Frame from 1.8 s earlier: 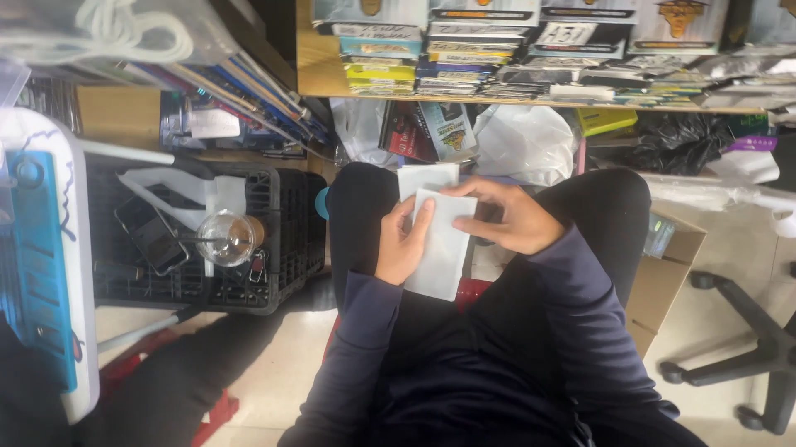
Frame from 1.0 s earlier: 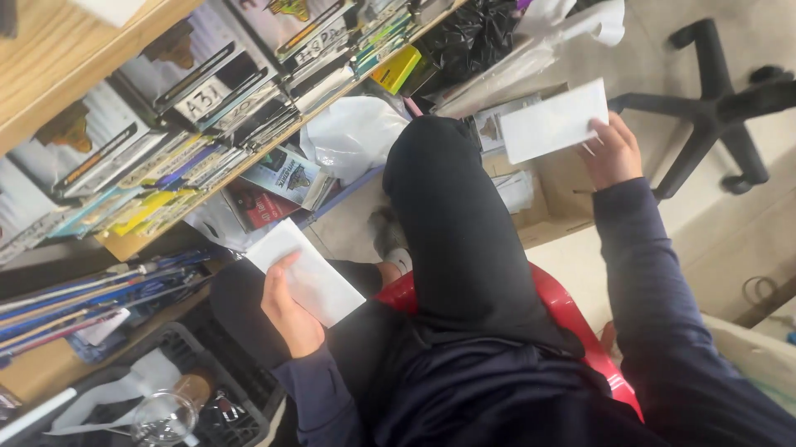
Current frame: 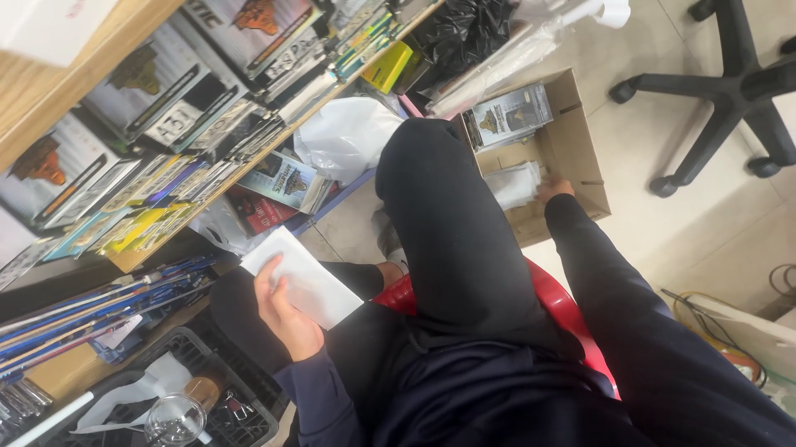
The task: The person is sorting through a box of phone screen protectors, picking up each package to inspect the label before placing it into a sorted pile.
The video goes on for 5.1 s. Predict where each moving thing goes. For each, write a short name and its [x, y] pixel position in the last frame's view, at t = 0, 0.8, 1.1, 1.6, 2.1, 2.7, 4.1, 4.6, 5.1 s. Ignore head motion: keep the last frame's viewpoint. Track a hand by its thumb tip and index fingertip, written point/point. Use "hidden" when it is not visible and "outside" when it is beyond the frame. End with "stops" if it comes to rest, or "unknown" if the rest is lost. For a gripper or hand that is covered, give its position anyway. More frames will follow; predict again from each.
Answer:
white paper sleeve: hidden [237, 272] [260, 260] [256, 264] [256, 270] [321, 337] stops
left hand: [282, 270]/[283, 253] [281, 278]/[248, 261] [285, 272]/[297, 263] [279, 278]/[293, 266] [283, 281]/[297, 273] [297, 285]/[315, 283] [273, 285]/[292, 267] stops
right hand: [542, 187]/[543, 178] [277, 249]/[261, 235] [292, 209]/[287, 210] [286, 203]/[288, 214] [300, 229]/[302, 229] [298, 205]/[299, 211] [276, 265]/[247, 222] [284, 233]/[257, 180] [282, 229]/[260, 173]

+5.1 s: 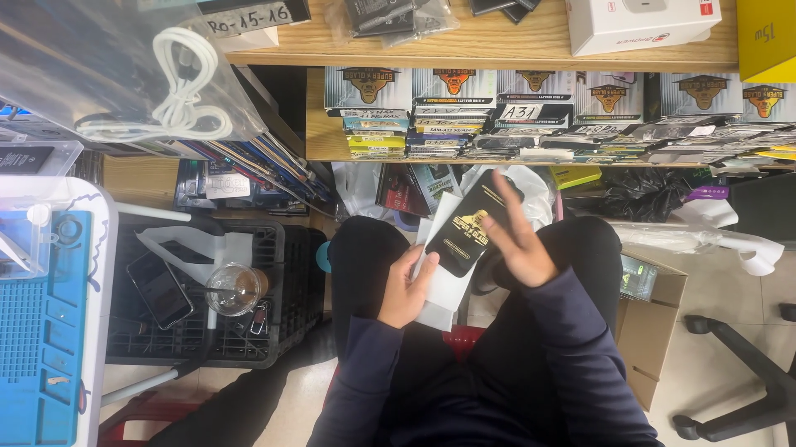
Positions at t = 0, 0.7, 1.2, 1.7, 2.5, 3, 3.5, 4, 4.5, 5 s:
white paper sleeve: [445, 271] [438, 262] [432, 261] [430, 261] [441, 271] [442, 273] [444, 274] [442, 284] stops
black screen protector with gold logo: [473, 223] [464, 215] [456, 210] [450, 206] [470, 219] [470, 220] [482, 229] [511, 201] [491, 214] [477, 226]
white paper sleeve: [434, 317] [430, 313] [428, 310] [427, 308] [431, 315] [430, 318] [431, 316] [424, 229] stops
left hand: [438, 254]/[447, 251] [428, 247]/[439, 244] [421, 243]/[435, 243] [416, 242]/[428, 239] [433, 249]/[443, 247] [433, 251]/[443, 255] [448, 257]/[449, 259] [439, 255]/[442, 261] [445, 253]/[451, 265] [446, 254]/[451, 264]
right hand: [484, 220]/[493, 175] [455, 252]/[441, 218] [450, 258]/[432, 230] [444, 279]/[422, 264] [469, 233]/[463, 192] [459, 240]/[449, 209] [493, 234]/[488, 234] [529, 196]/[519, 203] [506, 209]/[497, 214] [500, 215]/[508, 183]

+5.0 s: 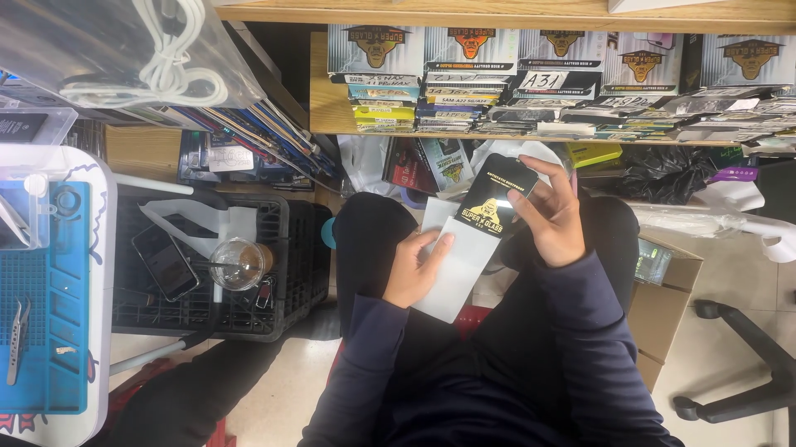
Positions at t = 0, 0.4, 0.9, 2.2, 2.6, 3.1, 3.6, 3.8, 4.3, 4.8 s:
white paper sleeve: [453, 269] [450, 271] [448, 270] [462, 255] [717, 230] [587, 337] [595, 318] hidden hidden hidden
white paper sleeve: [438, 211] [431, 210] [428, 210] [429, 211] [448, 248] [455, 252] [449, 255] [443, 251] [439, 248] [453, 252]
left hand: [456, 235]/[461, 245] [451, 235]/[458, 243] [447, 230]/[453, 238] [436, 227]/[445, 230] [439, 227]/[457, 230] [448, 230]/[463, 233] [442, 237]/[459, 229] [441, 235]/[450, 226] [435, 233]/[412, 190] [456, 240]/[451, 245]
right hand: [515, 195]/[525, 161] [505, 201]/[508, 175] [496, 207]/[491, 189] [491, 221]/[483, 204] [741, 242]/[745, 229] [609, 353]/[613, 348] [631, 284]/[637, 282] [669, 206]/[667, 194] [463, 188]/[452, 196] [488, 181]/[483, 189]

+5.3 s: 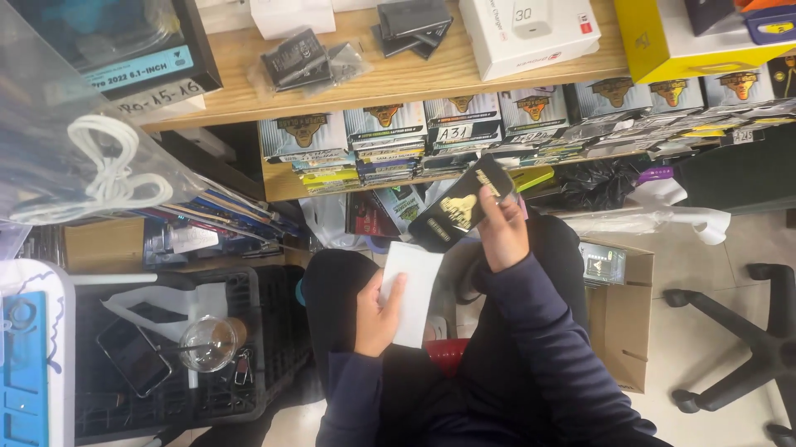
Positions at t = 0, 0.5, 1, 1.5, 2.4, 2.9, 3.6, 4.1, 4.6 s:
white paper sleeve: [409, 293] [406, 301] [394, 297] [397, 299] [394, 297] [382, 296] [398, 302] stops
black screen protector with gold logo: [461, 206] [425, 236] [402, 231] [406, 232] [402, 232] [381, 228] [411, 234] stops
left hand: [405, 272]/[407, 287] [393, 278]/[401, 272] [379, 270]/[389, 266] [381, 271]/[391, 262] [377, 268]/[385, 257] [362, 268]/[373, 261] [380, 268]/[393, 268] stops
right hand: [481, 184]/[474, 182] [437, 221]/[431, 214] [407, 280]/[379, 257] [409, 284]/[377, 265] [411, 279]/[382, 267] [412, 294]/[387, 286] [411, 250]/[397, 229] [412, 241]/[398, 210] [414, 238]/[400, 207]

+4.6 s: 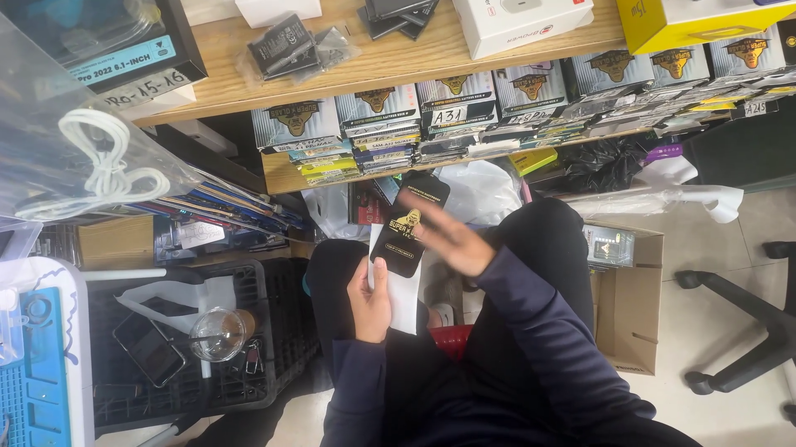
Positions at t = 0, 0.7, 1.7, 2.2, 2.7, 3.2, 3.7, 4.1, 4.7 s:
white paper sleeve: [397, 291] [393, 289] [398, 292] [411, 287] [417, 278] [418, 285] [418, 292] [418, 292] [430, 293]
black screen protector with gold logo: [409, 225] [401, 219] [408, 224] [422, 224] [476, 189] [445, 213] [449, 215] [445, 218] [431, 238]
left hand: [375, 255]/[394, 263] [369, 251]/[387, 255] [375, 258]/[391, 263] [411, 261]/[408, 257] [406, 261]/[409, 266] [406, 266]/[412, 267] [407, 265]/[415, 262] [415, 266]/[418, 264] [419, 273]/[420, 267]
right hand: [412, 226]/[398, 195] [400, 269]/[379, 261] [403, 268]/[382, 242] [418, 221]/[415, 222] [478, 194]/[471, 184] [445, 222]/[435, 213] [451, 227]/[442, 221] [443, 229]/[436, 228] [440, 250]/[428, 211]

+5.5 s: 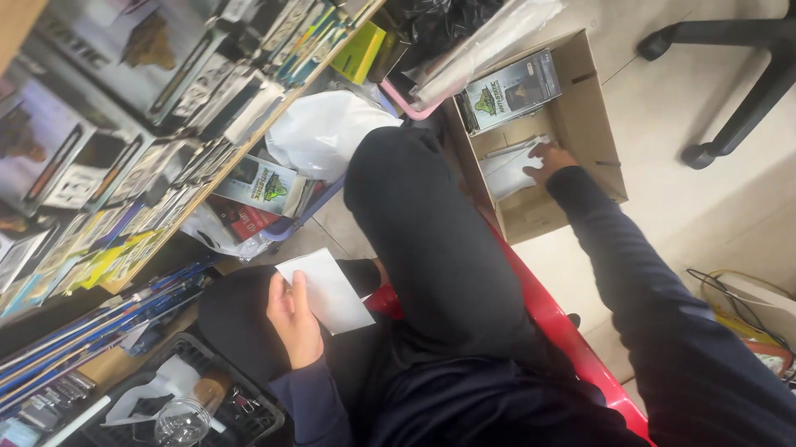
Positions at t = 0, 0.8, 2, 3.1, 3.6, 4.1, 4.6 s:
white paper sleeve: [327, 292] [356, 280] [352, 278] [342, 331] hidden hidden hidden
bunch of white paper sleeves: [514, 168] [510, 176] [526, 164] [463, 233] [271, 385] [330, 376] [293, 389]
left hand: [298, 272]/[296, 264] [329, 257]/[333, 256] [325, 258]/[329, 260] [301, 325]/[328, 264] [281, 370]/[248, 308] [332, 370]/[319, 289] [289, 372]/[269, 309]
right hand: [528, 168]/[530, 156] [511, 193]/[503, 149] [519, 175]/[521, 157] [464, 261]/[485, 190] [281, 365]/[271, 324] [237, 223]/[238, 182] [268, 233]/[258, 183]

